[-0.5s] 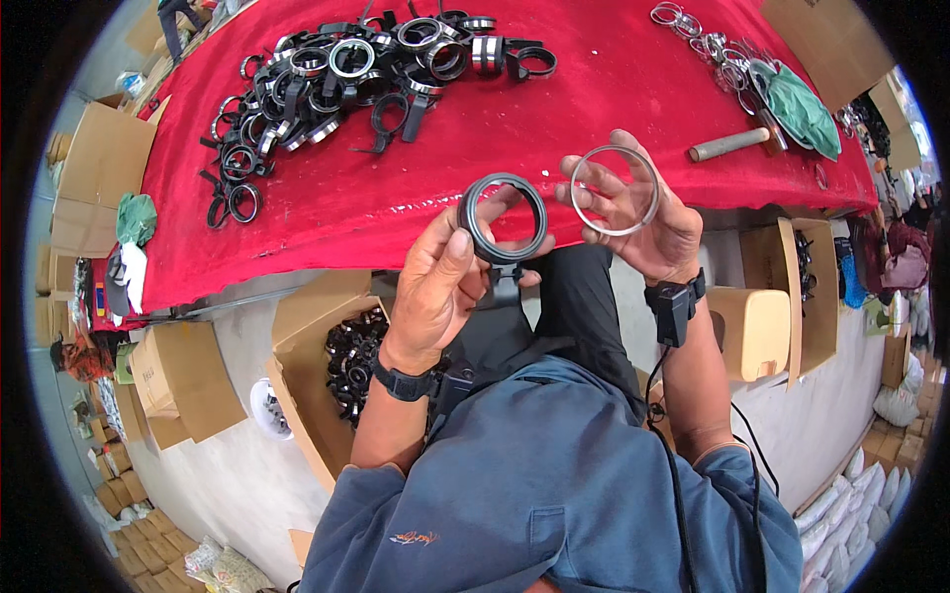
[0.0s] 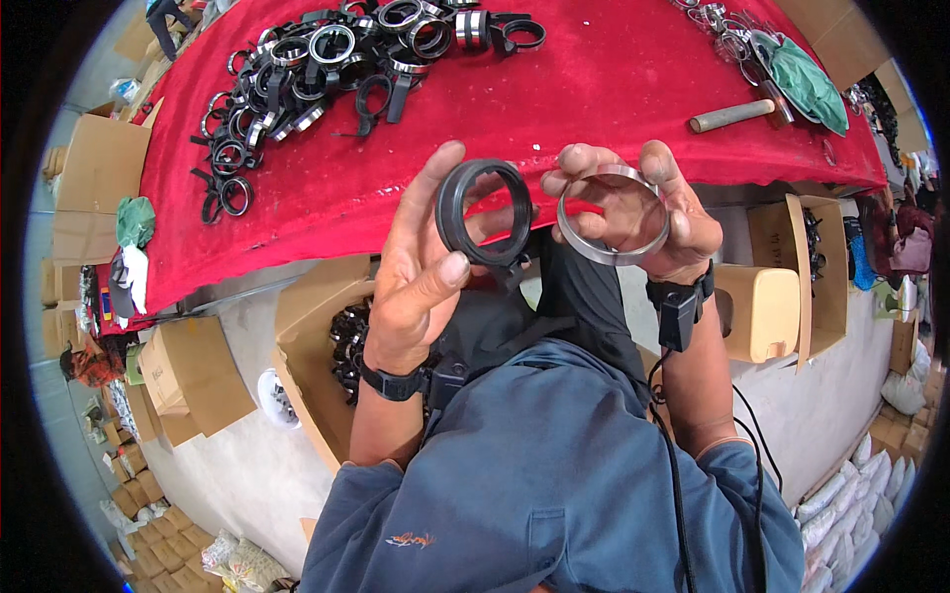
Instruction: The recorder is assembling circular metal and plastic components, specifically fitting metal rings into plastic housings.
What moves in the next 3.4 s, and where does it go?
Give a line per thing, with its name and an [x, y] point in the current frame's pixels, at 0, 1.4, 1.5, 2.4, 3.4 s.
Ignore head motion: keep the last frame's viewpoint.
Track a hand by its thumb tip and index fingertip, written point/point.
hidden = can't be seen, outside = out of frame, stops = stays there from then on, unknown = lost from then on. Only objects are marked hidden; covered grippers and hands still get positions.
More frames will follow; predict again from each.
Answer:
black plastic ring housing: [485, 213] [533, 224] [532, 222] [538, 206] [525, 237]
silver metal ring: [613, 215] [558, 218] [556, 218] [554, 208] [529, 243]
left hand: [465, 260]/[455, 147] [546, 287]/[515, 172] [542, 286]/[512, 173] [556, 254]/[530, 190] [507, 195]/[495, 227]
right hand: [684, 223]/[649, 175] [562, 285]/[559, 174] [560, 285]/[557, 176] [579, 176]/[583, 148] [531, 159]/[547, 203]

